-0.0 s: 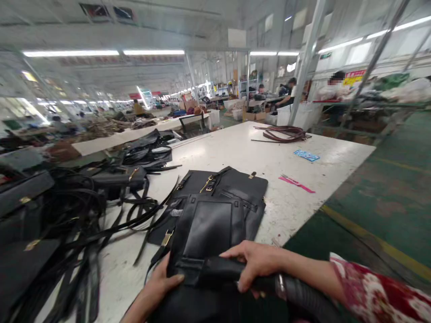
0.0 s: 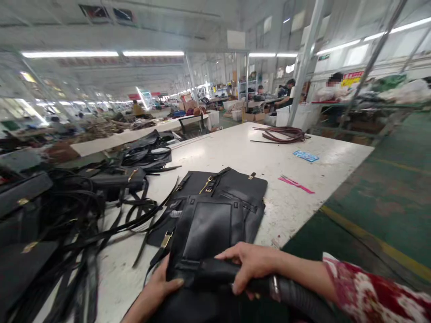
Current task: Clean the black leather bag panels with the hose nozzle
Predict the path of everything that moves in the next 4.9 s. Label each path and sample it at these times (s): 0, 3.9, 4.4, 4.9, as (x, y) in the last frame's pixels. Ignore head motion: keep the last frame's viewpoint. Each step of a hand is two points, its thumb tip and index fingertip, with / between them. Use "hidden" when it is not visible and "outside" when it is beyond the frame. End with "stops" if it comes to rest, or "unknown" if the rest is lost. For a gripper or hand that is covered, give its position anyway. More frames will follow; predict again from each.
black hose nozzle: (222, 273) (269, 247) (293, 243) (284, 258)
black leather bag panel: (239, 199) (215, 221) (183, 215) (191, 317)
left hand: (184, 276)/(185, 248) (184, 242)/(185, 224) (132, 273)/(156, 250) outside/(207, 307)
right hand: (239, 302)/(213, 271) (283, 274)/(266, 234) (309, 268)/(290, 233) (305, 290)/(283, 243)

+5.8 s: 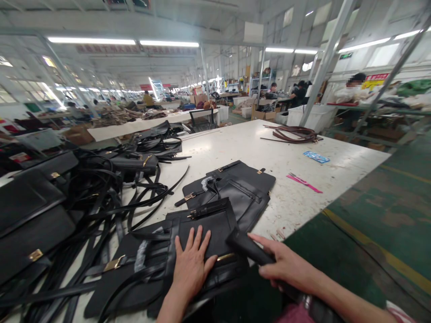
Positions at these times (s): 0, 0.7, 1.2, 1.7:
black hose nozzle: (253, 249) (246, 196) (239, 193) (228, 221)
black leather bag panel: (185, 256) (182, 259) (181, 263) (185, 272)
left hand: (214, 255)/(212, 231) (212, 259)/(213, 235) (212, 263)/(214, 237) (223, 300)/(223, 261)
right hand: (268, 272)/(249, 234) (252, 210)/(245, 189) (243, 207)/(238, 185) (240, 237)/(226, 209)

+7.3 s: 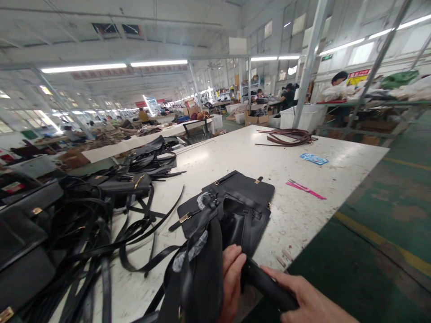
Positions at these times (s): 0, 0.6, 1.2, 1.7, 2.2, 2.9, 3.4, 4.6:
black hose nozzle: (268, 286) (270, 276) (227, 226) (229, 306) (193, 276) (204, 297) outside outside
black leather bag panel: (199, 274) (204, 255) (208, 297) (208, 306) (209, 313) outside outside (193, 286)
left hand: (242, 274)/(251, 256) (200, 229)/(209, 209) (180, 262)/(186, 235) (172, 300)/(180, 276) (172, 290)/(180, 276) (179, 294)/(187, 292) (189, 282)/(186, 293) (161, 276)/(160, 286)
right hand: outside/(257, 272) outside/(265, 262) (238, 262)/(227, 211) outside/(219, 285) (198, 301)/(190, 255) outside/(196, 277) outside outside/(220, 317)

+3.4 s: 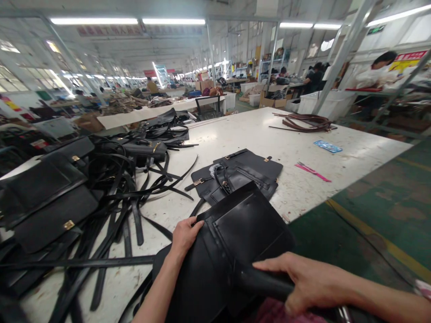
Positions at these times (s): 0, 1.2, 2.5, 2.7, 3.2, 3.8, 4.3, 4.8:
black hose nozzle: (261, 281) (232, 246) (255, 246) (261, 260) (254, 253) (267, 211) (267, 188) (265, 204)
black leather bag panel: (229, 251) (203, 227) (205, 223) (205, 222) (203, 217) (204, 218) (204, 215) (199, 220)
left hand: (202, 222)/(199, 229) (179, 216)/(178, 223) (212, 248)/(223, 243) (222, 251)/(226, 244) (224, 241)/(232, 240) (227, 249)/(230, 242) (227, 251)/(229, 249) (226, 255)/(229, 250)
right hand: (295, 317)/(257, 285) (255, 266)/(229, 238) (272, 270)/(251, 231) (285, 293)/(256, 247) (274, 283)/(250, 241) (274, 229)/(266, 202) (271, 197)/(265, 179) (269, 208)/(261, 194)

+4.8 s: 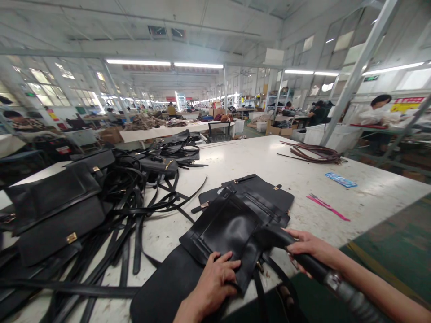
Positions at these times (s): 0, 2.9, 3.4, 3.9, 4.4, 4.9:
black hose nozzle: (279, 239) (207, 310) (239, 259) (298, 242) (302, 251) (292, 259)
black leather bag panel: (212, 249) (177, 284) (148, 235) (119, 187) stops
black leather bag panel: (263, 202) (263, 202) (263, 202) (263, 202) (263, 202) (261, 213)
left hand: (236, 298)/(239, 292) (146, 309)/(148, 280) unknown
right hand: (285, 245)/(275, 226) outside/(207, 290) (252, 294)/(234, 246) (308, 267)/(299, 234) (320, 282)/(302, 241) (316, 291)/(287, 246)

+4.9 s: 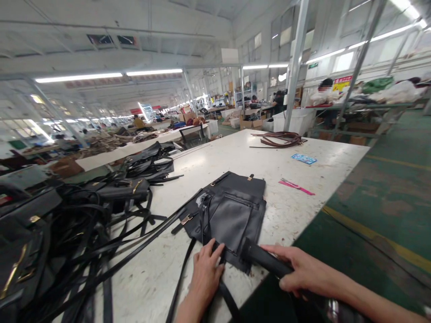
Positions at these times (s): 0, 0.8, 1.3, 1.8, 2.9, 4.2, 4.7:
black hose nozzle: (266, 260) (251, 243) (262, 262) (234, 266) (286, 237) (208, 232) (214, 238)
black leather bag panel: (229, 223) (228, 225) (229, 234) (226, 233) hidden (203, 284) (202, 287)
left hand: (217, 266)/(223, 247) (220, 278)/(223, 250) (178, 292)/(181, 272) (194, 262)/(195, 251) unknown
right hand: (288, 288)/(261, 247) (264, 265)/(247, 233) (285, 290)/(255, 247) (251, 290)/(227, 255) (305, 263)/(284, 227) (216, 245)/(207, 228) (223, 249)/(210, 230)

